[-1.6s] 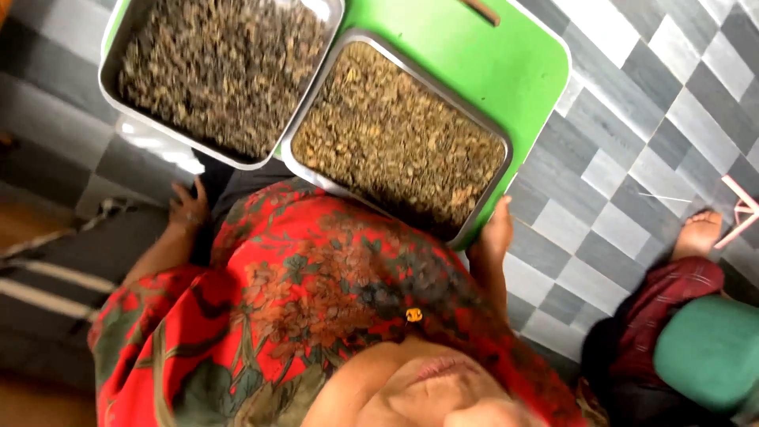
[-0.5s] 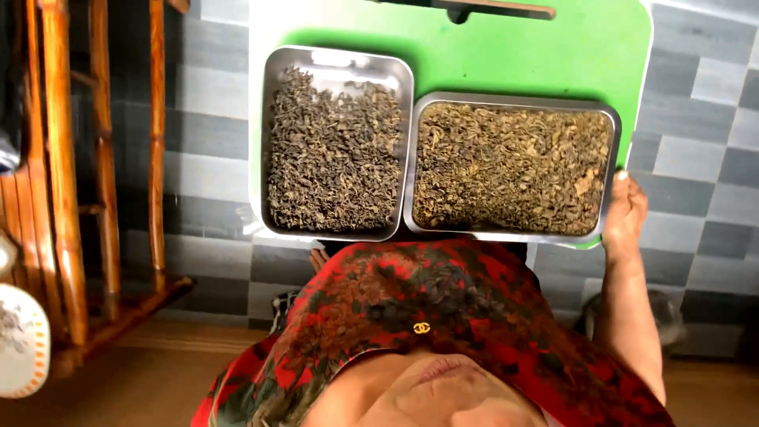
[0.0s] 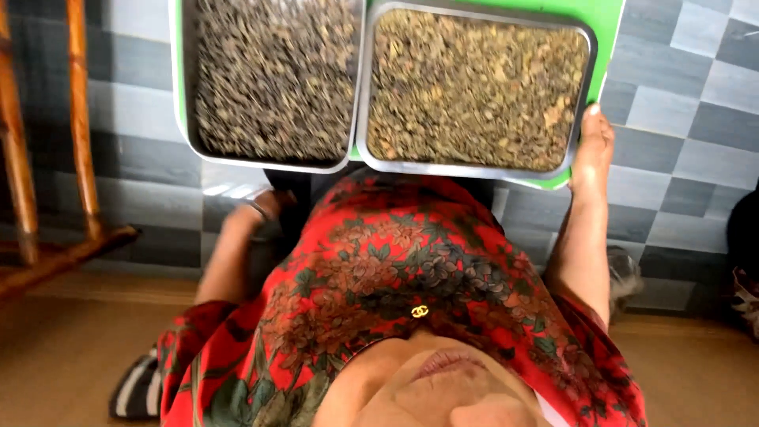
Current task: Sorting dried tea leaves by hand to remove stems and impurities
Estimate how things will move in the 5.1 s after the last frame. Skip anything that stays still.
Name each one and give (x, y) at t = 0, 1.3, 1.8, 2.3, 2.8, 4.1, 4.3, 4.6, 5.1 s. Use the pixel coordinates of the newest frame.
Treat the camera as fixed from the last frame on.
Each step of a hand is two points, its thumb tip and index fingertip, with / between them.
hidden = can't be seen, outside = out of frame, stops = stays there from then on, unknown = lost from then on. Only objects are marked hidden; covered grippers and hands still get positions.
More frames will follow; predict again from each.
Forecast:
green lap table with two trays of tea: (401, 62) (365, 74) stops
left hand: (270, 186)/(282, 177) (95, 130)/(87, 130) (377, 61)/(377, 68) (413, 88)/(423, 80) (438, 58)/(437, 63) (272, 85)/(269, 74) (277, 88)/(274, 77) (278, 91)/(276, 79) (282, 95)/(281, 82)
right hand: (595, 107)/(586, 129) (615, 142)/(619, 119) (431, 131)/(438, 111) (432, 133)/(436, 119) (430, 132)/(434, 118) (419, 71)/(415, 54) (411, 65)/(410, 53) (428, 53)/(426, 55) (402, 54)/(402, 53)

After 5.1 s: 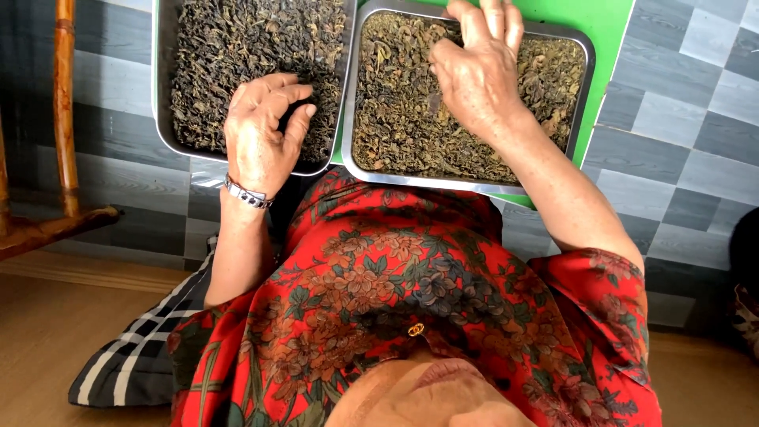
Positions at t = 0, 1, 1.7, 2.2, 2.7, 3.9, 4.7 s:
small dried tea stem: hidden hidden (476, 107) (467, 118) (459, 119) hidden hidden
left hand: (309, 103)/(309, 89) (333, 113)/(336, 98) (397, 119)/(401, 107) (462, 134)/(453, 121) (455, 127)/(451, 126) (412, 72)/(421, 79) (414, 62)/(417, 63)
right hand: (440, 62)/(441, 64) (438, 76)/(437, 82) (479, 101)/(470, 89) (475, 112)/(477, 86) (476, 113)/(477, 89) (457, 127)/(461, 109) (462, 123)/(464, 107)

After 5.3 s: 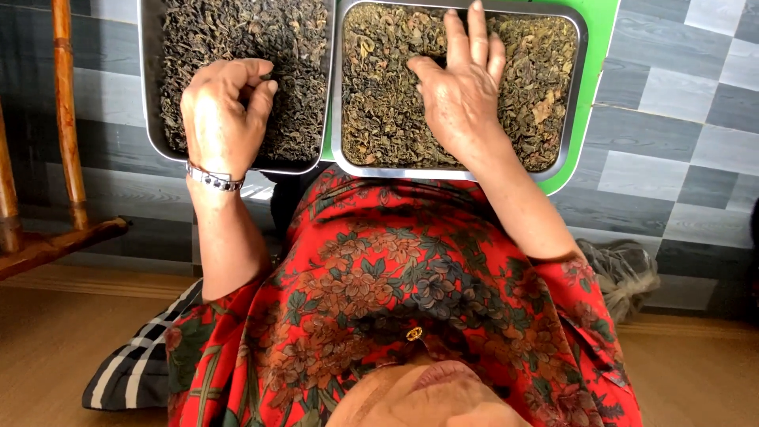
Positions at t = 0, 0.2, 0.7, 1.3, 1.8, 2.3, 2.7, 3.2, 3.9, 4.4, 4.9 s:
small dried tea stem: hidden hidden hidden (436, 87) (443, 107) hidden hidden hidden hidden hidden hidden
left hand: (269, 84)/(268, 71) (269, 89)/(268, 75) (267, 95)/(264, 84) (314, 93)/(311, 90) (448, 118)/(451, 95) (273, 71)/(257, 34) (401, 56)/(386, 58) (387, 51)/(395, 61) (400, 49)/(408, 51) (412, 55)/(413, 61) (423, 66)/(420, 68)
right hand: (424, 82)/(412, 68) (419, 83)/(417, 75) (426, 80)/(422, 69) (440, 87)/(439, 83) (447, 107)/(441, 106) (472, 113)/(472, 98) (457, 125)/(463, 112) (457, 128)/(461, 116) stops

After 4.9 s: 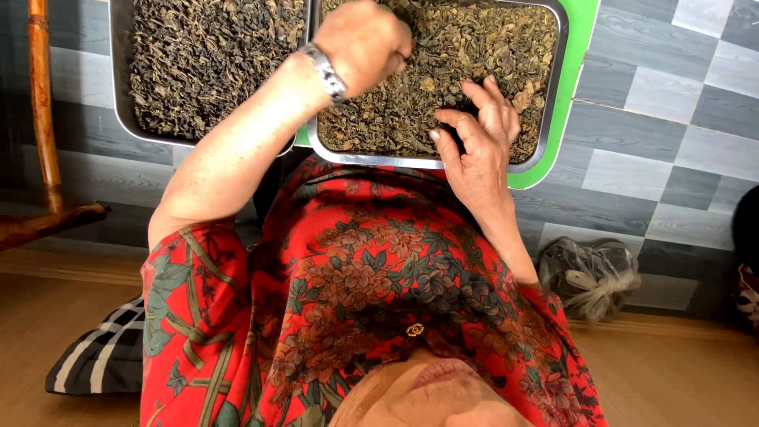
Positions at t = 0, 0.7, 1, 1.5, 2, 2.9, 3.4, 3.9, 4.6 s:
small dried tea stem: hidden hidden hidden hidden hidden hidden (420, 71) (430, 91) hidden
left hand: (404, 60)/(401, 62) (394, 59)/(407, 54) (401, 71)/(413, 69) (395, 62)/(405, 59) (406, 100)/(414, 95) (235, 46)/(235, 31) (296, 67)/(292, 46) (429, 104)/(427, 86) (236, 69)/(235, 61)
right hand: (435, 128)/(438, 115) (434, 128)/(437, 116) (433, 109)/(434, 103) (445, 107)/(456, 98) (440, 117)/(448, 106) (421, 83)/(416, 86) (425, 73)/(425, 70) (431, 93)/(414, 93) (457, 98)/(456, 83)

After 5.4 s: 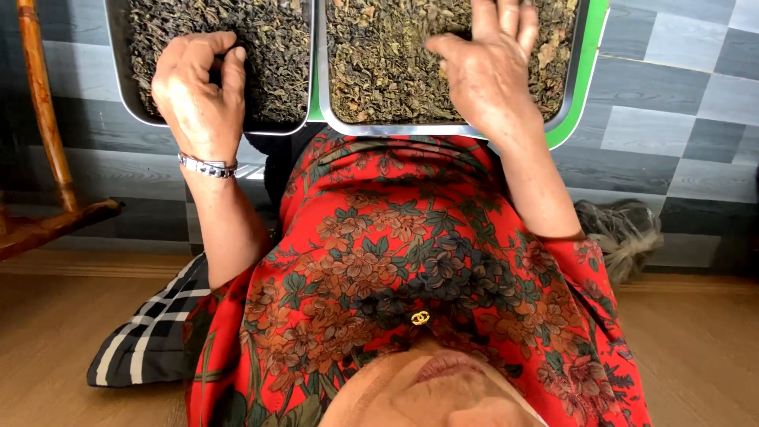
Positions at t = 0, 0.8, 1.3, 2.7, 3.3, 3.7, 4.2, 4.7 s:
right hand: (456, 55)/(429, 40) (453, 42)/(452, 49) (457, 42)/(451, 44) (455, 54)/(459, 45) (438, 38)/(443, 41) (456, 33)/(460, 39) (458, 36)/(462, 42) (464, 92)/(465, 61)

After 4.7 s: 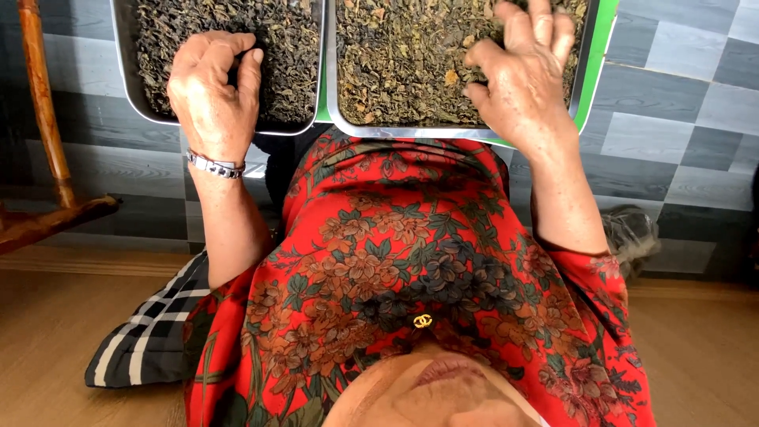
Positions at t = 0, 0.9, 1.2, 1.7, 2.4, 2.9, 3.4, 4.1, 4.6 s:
small dried tea stem: hidden hidden hidden hidden hidden hidden hidden (460, 36) (426, 36)
left hand: (250, 47)/(251, 42) (250, 46)/(250, 42) (250, 47)/(250, 42) (254, 48)/(253, 42) (247, 42)/(247, 36) (272, 44)/(273, 39) (277, 46)/(278, 40) (341, 58)/(339, 51) (426, 48)/(427, 38)
right hand: (471, 93)/(474, 61) (483, 46)/(481, 34) (470, 78)/(472, 79) (466, 66)/(456, 62) (470, 57)/(474, 55) (435, 75)/(436, 66) (429, 77)/(433, 67) (471, 28)/(451, 22) (430, 40)/(414, 34)

